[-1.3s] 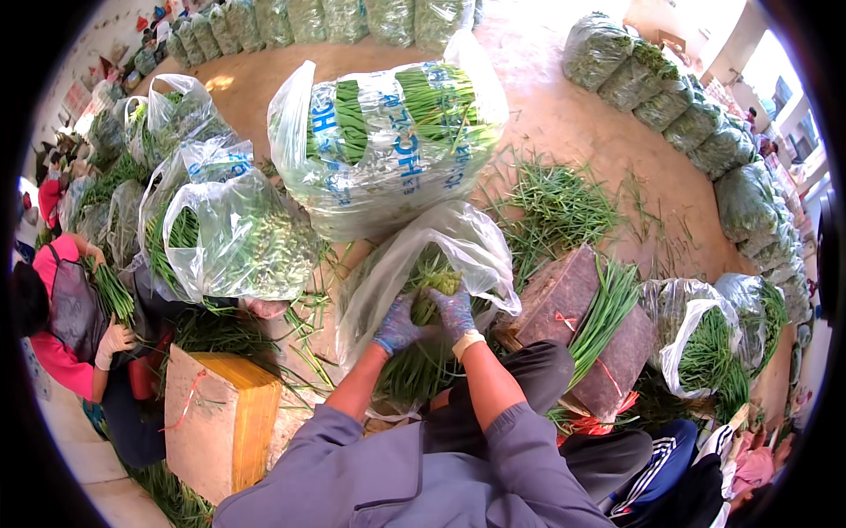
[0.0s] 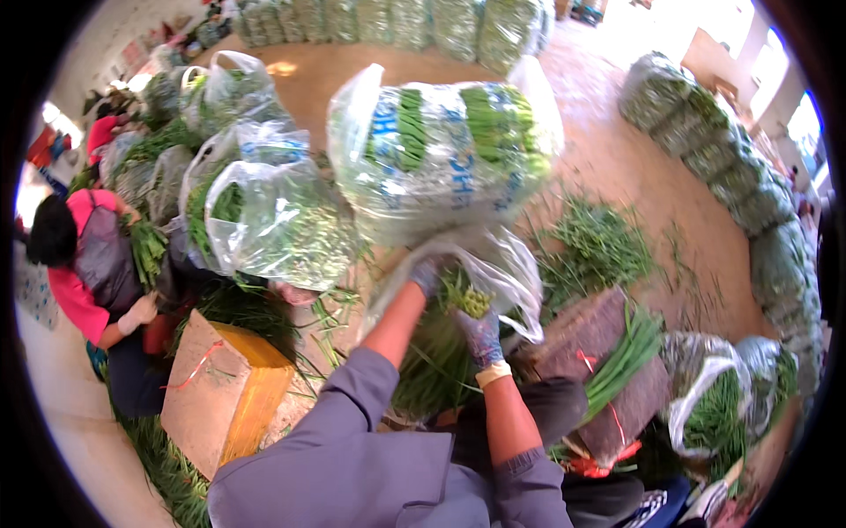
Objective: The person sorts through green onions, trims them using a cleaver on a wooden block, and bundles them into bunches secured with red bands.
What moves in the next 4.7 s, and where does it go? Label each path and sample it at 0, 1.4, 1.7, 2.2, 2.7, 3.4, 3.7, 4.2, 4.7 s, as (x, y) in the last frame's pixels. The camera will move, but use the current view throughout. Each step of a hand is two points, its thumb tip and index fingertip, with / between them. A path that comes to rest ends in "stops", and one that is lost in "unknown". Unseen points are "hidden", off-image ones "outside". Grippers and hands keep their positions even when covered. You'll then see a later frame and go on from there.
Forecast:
large bunch of green onions: (452, 317) (578, 324) (556, 314) (543, 314) (527, 265) (536, 279) (549, 282) (543, 283) (553, 276)
left hand: (449, 256)/(458, 256) (552, 285)/(586, 282) (551, 298)/(575, 292) (547, 293)/(563, 288) (515, 247)/(544, 240) (524, 263)/(558, 226) (544, 280)/(578, 246) (529, 252)/(568, 236) (545, 266)/(581, 247)
right hand: (453, 311)/(465, 297) (619, 402)/(642, 379) (591, 482)/(616, 405) (616, 396)/(605, 386) (557, 431)/(578, 402) (542, 454)/(558, 429) (564, 421)/(593, 391) (552, 454)/(567, 431) (550, 429)/(553, 420)

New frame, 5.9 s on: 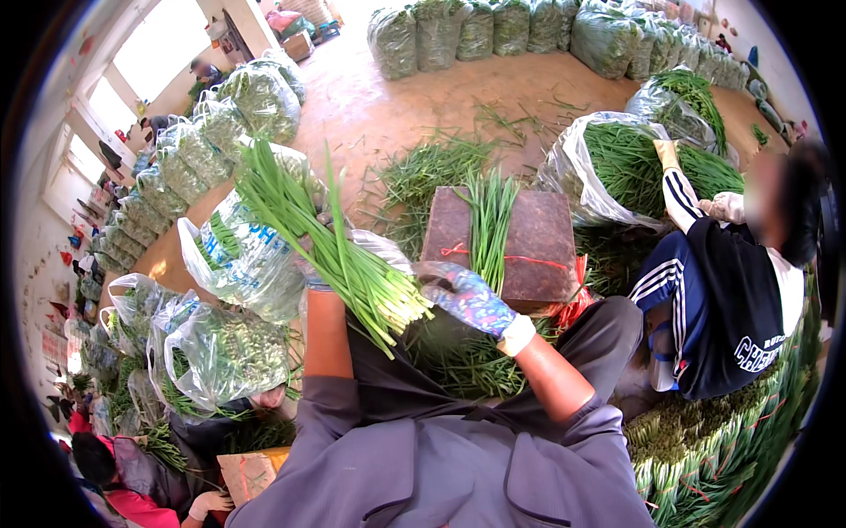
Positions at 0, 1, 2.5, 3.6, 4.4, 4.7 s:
large bunch of green onions: (333, 251) (319, 258) (335, 253) (319, 231) (343, 242) (341, 241)
left hand: (305, 242)/(316, 201) (275, 235)/(290, 198) (298, 237)/(316, 200) (296, 228)/(302, 210) (309, 236)/(318, 218) (314, 241)/(323, 222)
right hand: (424, 293)/(419, 273) (460, 307)/(458, 289) (462, 283)/(460, 265) (454, 321)/(439, 336) (486, 230)/(479, 227) (474, 261)/(472, 253)

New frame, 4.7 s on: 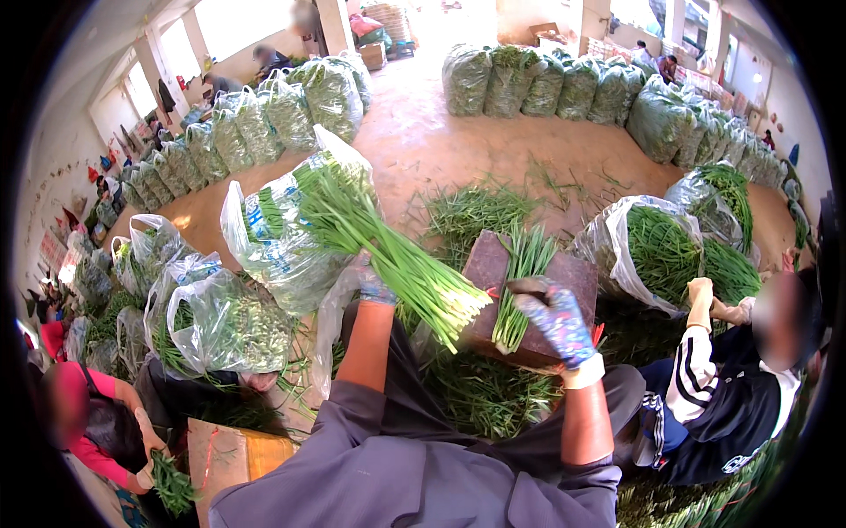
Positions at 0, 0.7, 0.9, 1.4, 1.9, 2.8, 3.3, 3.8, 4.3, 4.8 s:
large bunch of green onions: (390, 253) (390, 265) (376, 264) (364, 259) (372, 258) (403, 249) (403, 237) (369, 210) (374, 236) (394, 238)
few loose green onion stalks: hidden (533, 260) (578, 277) (548, 280) (575, 272) (462, 330) (502, 306) hidden hidden hidden
left hand: (364, 246)/(378, 231) (380, 253)/(395, 243) (363, 253)/(378, 242) (355, 250)/(365, 238) (352, 242)/(360, 233) (375, 224)/(386, 217) (362, 219)/(373, 208) (323, 208)/(341, 191) (326, 230)/(347, 214) (346, 225)/(367, 212)
right hand: (517, 303)/(515, 296) (527, 267)/(516, 271) (585, 278)/(567, 283) (519, 287)/(521, 279) (564, 264)/(553, 260) (459, 291)/(431, 295) (485, 320)/(468, 325) (467, 340)/(462, 333) (556, 248)/(549, 244) (480, 286)/(475, 271)

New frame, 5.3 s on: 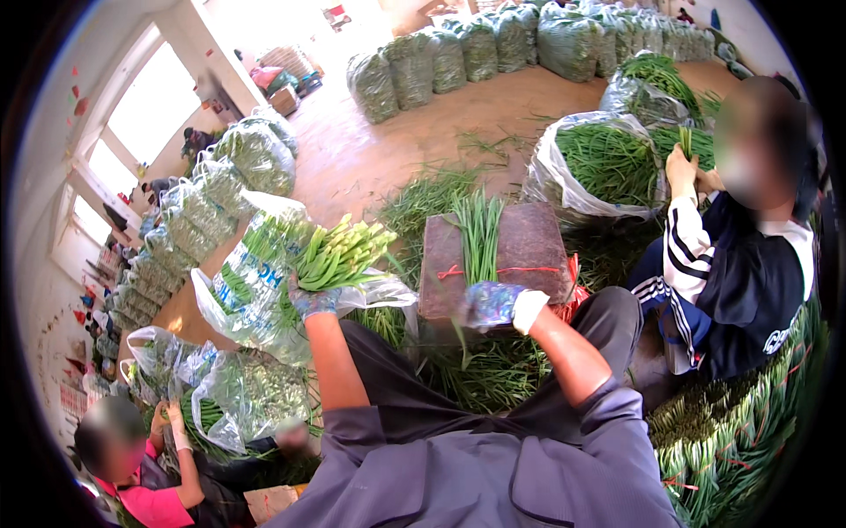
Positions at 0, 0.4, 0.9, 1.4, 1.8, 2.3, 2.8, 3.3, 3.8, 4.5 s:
large bunch of green onions: (333, 261) (341, 273) (347, 269) (335, 278) (345, 295) (343, 297) (335, 301) (339, 298) (336, 291) (329, 307)
left hand: (292, 263)/(310, 242) (298, 266)/(314, 251) (303, 269)/(315, 253) (291, 282)/(300, 265) (316, 284)/(324, 270) (315, 293)/(319, 262) (304, 297)/(305, 262) (310, 299)/(307, 259) (312, 297)/(309, 257) (297, 310)/(289, 265)
right hand: (463, 288)/(456, 285) (437, 260)/(428, 248) (415, 292)/(422, 280) (536, 216)/(531, 218) (526, 204)/(523, 210) (460, 271)/(455, 266) (463, 338)/(460, 328) (440, 300)/(436, 298) (429, 312)/(430, 306) (439, 317)/(442, 305)

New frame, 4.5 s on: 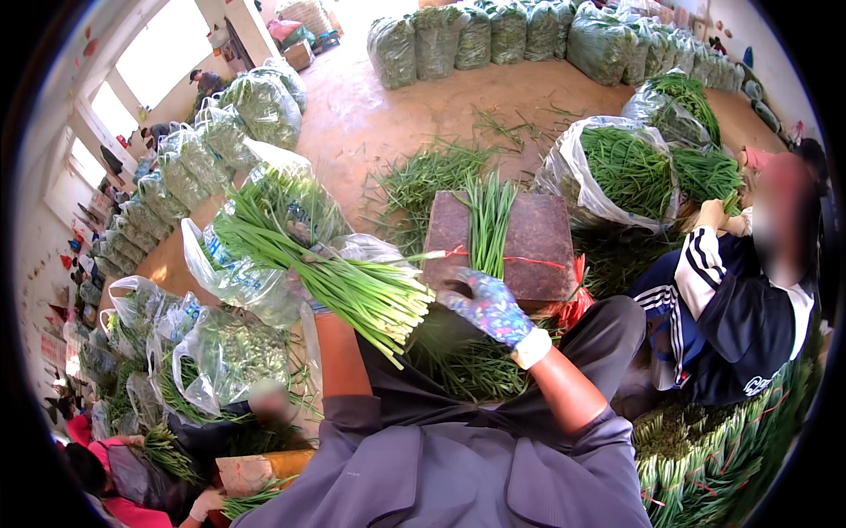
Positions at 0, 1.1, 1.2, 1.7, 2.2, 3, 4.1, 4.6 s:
large bunch of green onions: (328, 275) (324, 272) (333, 267) (333, 271) (327, 258) (330, 254) (329, 275) (348, 278)
left hand: (293, 274)/(289, 223) (304, 263)/(299, 234) (306, 263)/(301, 230) (313, 257)/(302, 226) (311, 253)/(302, 224) (314, 253)/(309, 227) (301, 272)/(307, 230) (319, 281)/(332, 247)
right hand: (446, 299)/(450, 286) (417, 326)/(414, 306) (410, 325)/(410, 307) (459, 349)/(463, 344) (420, 308)/(421, 299) (412, 300)/(416, 291) (454, 289)/(451, 288) (424, 299)/(421, 290)

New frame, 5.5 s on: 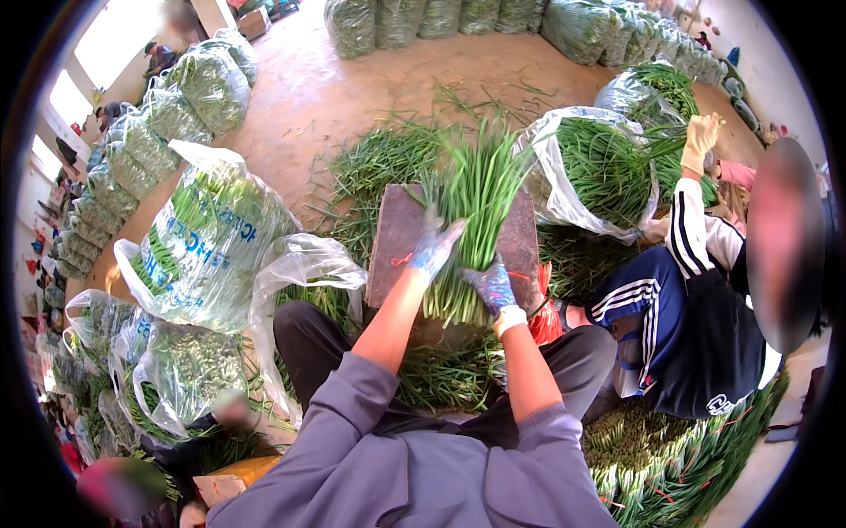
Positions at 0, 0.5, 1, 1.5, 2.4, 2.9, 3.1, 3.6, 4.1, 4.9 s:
large bunch of green onions: (472, 224) (477, 240) (484, 251) (479, 238) (478, 244) (475, 242) (482, 242) (484, 234) (475, 246) (475, 246)
left hand: (464, 229)/(452, 213) (456, 291)/(440, 271) (469, 289)/(453, 282) (476, 293)/(468, 291) (447, 246)/(443, 243) (435, 252)/(436, 250) (441, 243)/(443, 240) (455, 310)/(454, 313) (446, 356)/(439, 325) (454, 324)/(453, 308)
right hand: (468, 274)/(490, 252) (481, 294)/(517, 284) (512, 280)/(517, 279) (485, 274)/(486, 273) (472, 281)/(489, 272) (457, 290)/(476, 276) (463, 288)/(481, 274) (476, 277)/(489, 257) (517, 253)/(522, 243) (514, 281)/(519, 282)

